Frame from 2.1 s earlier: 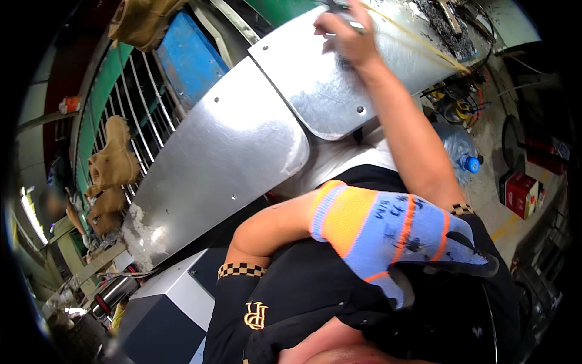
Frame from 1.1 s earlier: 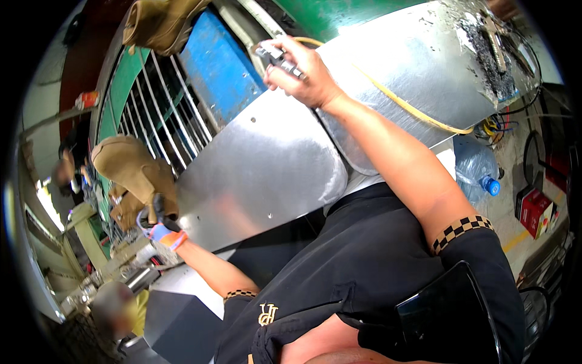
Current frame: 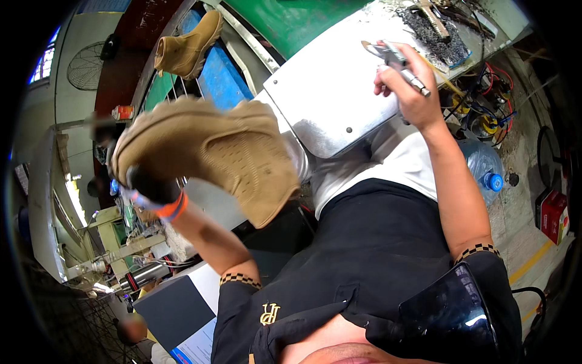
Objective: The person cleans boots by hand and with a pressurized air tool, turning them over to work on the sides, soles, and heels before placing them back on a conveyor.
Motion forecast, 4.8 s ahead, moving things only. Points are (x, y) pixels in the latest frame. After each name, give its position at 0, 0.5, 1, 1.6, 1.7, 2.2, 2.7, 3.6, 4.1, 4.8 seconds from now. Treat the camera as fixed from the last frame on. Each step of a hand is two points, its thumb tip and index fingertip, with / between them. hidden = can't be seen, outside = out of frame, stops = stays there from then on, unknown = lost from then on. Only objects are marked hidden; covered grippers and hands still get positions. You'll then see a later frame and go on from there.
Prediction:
metal air gun with yellow hose: (397, 64) (263, 50) (269, 52) (316, 104) (320, 109) (310, 115) (303, 125) (346, 132) (398, 103) (388, 155)
tan suede boot with perforated panels: (214, 150) (214, 101) (223, 95) (231, 98) (230, 106) (230, 131) (234, 154) (268, 121) (292, 99) (310, 80)
left hand: (131, 166)/(126, 135) (171, 82)/(163, 56) (169, 69)/(175, 45) (173, 72)/(195, 53) (173, 76)/(195, 58) (182, 146)/(189, 134) (224, 204)/(237, 195) (281, 166)/(315, 160) (313, 122)/(369, 127) (339, 86)/(393, 98)
right hand: (386, 72)/(379, 51) (254, 72)/(224, 45) (259, 67)/(244, 43) (309, 114)/(297, 93) (314, 119)/(303, 98) (303, 123)/(297, 106) (296, 134)/(291, 114) (335, 141)/(325, 128) (393, 129)/(394, 129) (377, 163)/(387, 125)

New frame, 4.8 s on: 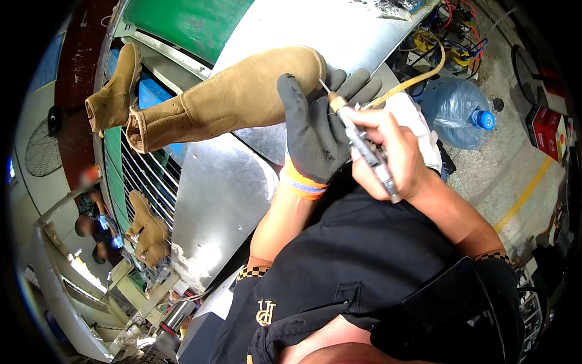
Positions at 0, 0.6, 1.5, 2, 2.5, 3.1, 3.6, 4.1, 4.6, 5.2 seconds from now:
metal air gun with yellow hose: (364, 147) (314, 14) outside outside outside outside (402, 2) (253, 107) (142, 113) (249, 130)
tan suede boot with perforated panels: (232, 98) (215, 88) outside (155, 20) (155, 20) (155, 20) (155, 20) hidden hidden hidden
tan suede boot with side zipper: (145, 226) (145, 226) (145, 226) (145, 226) (143, 217) (180, 221) (193, 265) (137, 275) (131, 194) (130, 186)
left hand: (276, 83)/(349, 72) (157, 148)/(148, 120) (162, 2)/outside (110, 239)/(101, 252) (134, 219)/(133, 227) (219, 247)/(190, 237) (180, 204)/(135, 200) (113, 213)/(78, 187) (96, 172)/(80, 139) (94, 182)/(104, 134)
right hand: (354, 160)/(352, 112) (304, 19)/(293, 2) (320, 2)/outside outside outside outside (390, 4)/outside (244, 143)/(199, 106) (136, 148)/(111, 121) (246, 149)/(222, 127)

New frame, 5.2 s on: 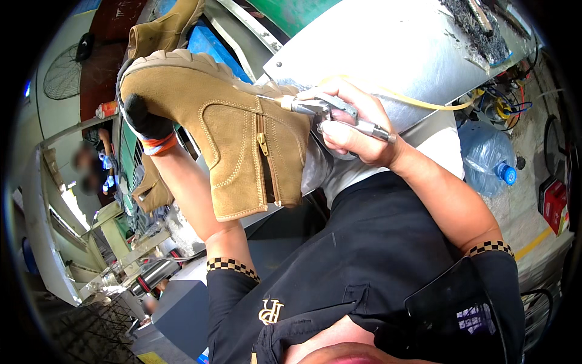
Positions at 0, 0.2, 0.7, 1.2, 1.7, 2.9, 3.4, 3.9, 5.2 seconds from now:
metal air gun with yellow hose: (335, 113) (349, 115) (347, 120) (319, 120) (320, 132) (430, 122) (453, 126) (408, 149) (398, 22)
tan suede boot with side zipper: (223, 123) (223, 117) (226, 136) (232, 132) (238, 152) (262, 110) (271, 107) (262, 99) outside
left hand: (125, 109)/(154, 59) (131, 95)/(167, 61) (142, 132)/(161, 100) (185, 185)/(192, 167) (241, 216)/(257, 201) (333, 141)/(373, 133) (344, 109)/(411, 118) (362, 90)/(400, 106) outside
right hand: (328, 130)/(304, 98) (345, 127)/(325, 104) (338, 130)/(324, 109) (307, 132)/(299, 109) (312, 142)/(304, 116) (421, 145)/(420, 142) (438, 141)/(420, 108) (402, 150)/(403, 115) (393, 25)/(381, 8)

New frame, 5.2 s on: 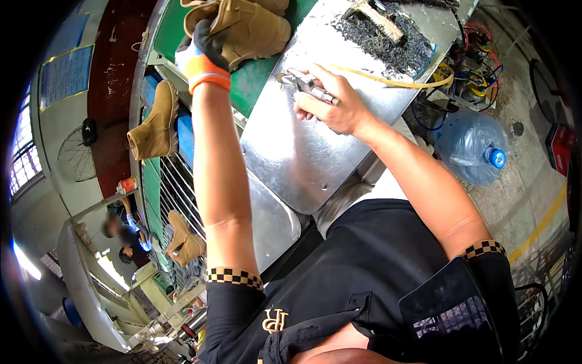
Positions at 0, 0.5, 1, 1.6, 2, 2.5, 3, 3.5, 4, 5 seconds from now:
metal air gun with yellow hose: (307, 87) (322, 71) (337, 62) (323, 66) (319, 68) (404, 75) (236, 234) (229, 194) (276, 197) (279, 193)
tan suede boot with perforations and zipper: (184, 242) (184, 242) (192, 226) (187, 228) (244, 233) (224, 256) (218, 237) (209, 224) (217, 218) (228, 207)
left hand: (207, 26)/(202, 19) (168, 186)/(160, 183) (176, 225)/(172, 230) (198, 245)/(191, 248) (266, 253)/(234, 241) (201, 245)/(167, 249) (172, 233)/(138, 212) (158, 216)/(141, 184) (149, 214)/(146, 182) (207, 229)/(202, 218)
right hand: (301, 97)/(291, 80) (313, 80)/(301, 65) (333, 72)/(323, 71) (315, 77)/(313, 80) (311, 86)/(309, 78) (392, 79)/(388, 56) (232, 246)/(197, 226) (230, 208)/(206, 188) (276, 210)/(259, 190) (274, 205)/(267, 186)

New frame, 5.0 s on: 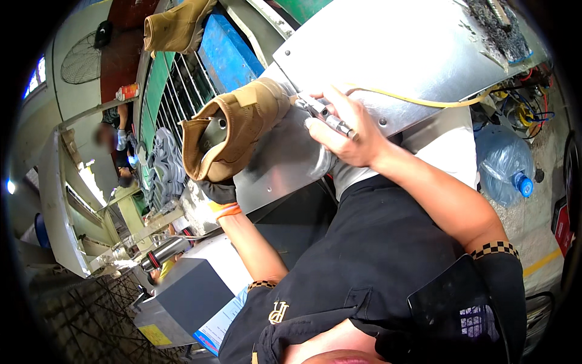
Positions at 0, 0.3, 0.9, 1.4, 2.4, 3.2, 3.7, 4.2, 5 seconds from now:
metal air gun with yellow hose: (323, 114) (301, 79) (294, 85) (298, 73) (339, 137) (437, 143) (470, 133) (419, 140) (415, 3)
tan suede boot with perforations and zipper: (235, 127) (231, 122) (234, 121) (236, 117) (269, 137) (299, 114) (314, 79) (306, 62) (268, 43)
left hand: (203, 147)/(200, 134) (195, 160)/(205, 143) (202, 159)/(211, 147) (201, 158)/(213, 146) (281, 198)/(303, 180) (320, 146)/(366, 135) (349, 88)/(416, 98) (369, 62)/(419, 71) (184, 56)/(189, 46)
right hand: (313, 125)/(308, 101) (301, 89)/(279, 54) (294, 99)/(267, 70) (286, 89)/(270, 77) (331, 147)/(311, 118) (423, 163)/(424, 164) (452, 145)/(433, 100) (410, 146)/(415, 97) outside

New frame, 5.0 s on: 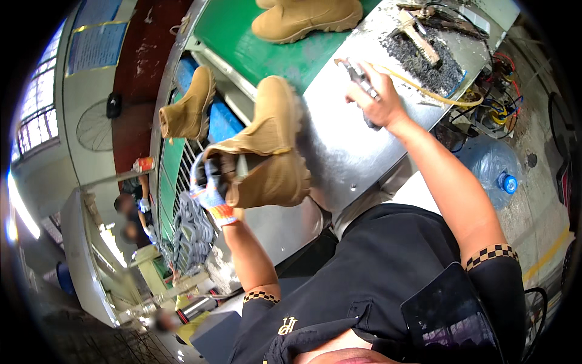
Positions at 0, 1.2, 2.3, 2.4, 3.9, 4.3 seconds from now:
metal air gun with yellow hose: (361, 82) (365, 75) (320, 83) (316, 83) (396, 93) (356, 156)
tan suede boot with perforations and zipper: (264, 150) (307, 33) (307, 33) (307, 33) hidden hidden
tan suede boot with stitched panels: (187, 109) (187, 109) (187, 109) (187, 109) (285, 225) (255, 242)
left hand: (209, 159)/(209, 149) (361, 310)/(420, 252) (342, 286)/(374, 250) (330, 261)/(351, 218) (315, 186)/(292, 157) (205, 240)/(180, 211)
right hand: (350, 84)/(343, 62) (353, 76)/(346, 55) (313, 86)/(310, 67) (310, 86)/(307, 67) (389, 100)/(386, 73) (348, 172)/(329, 141)

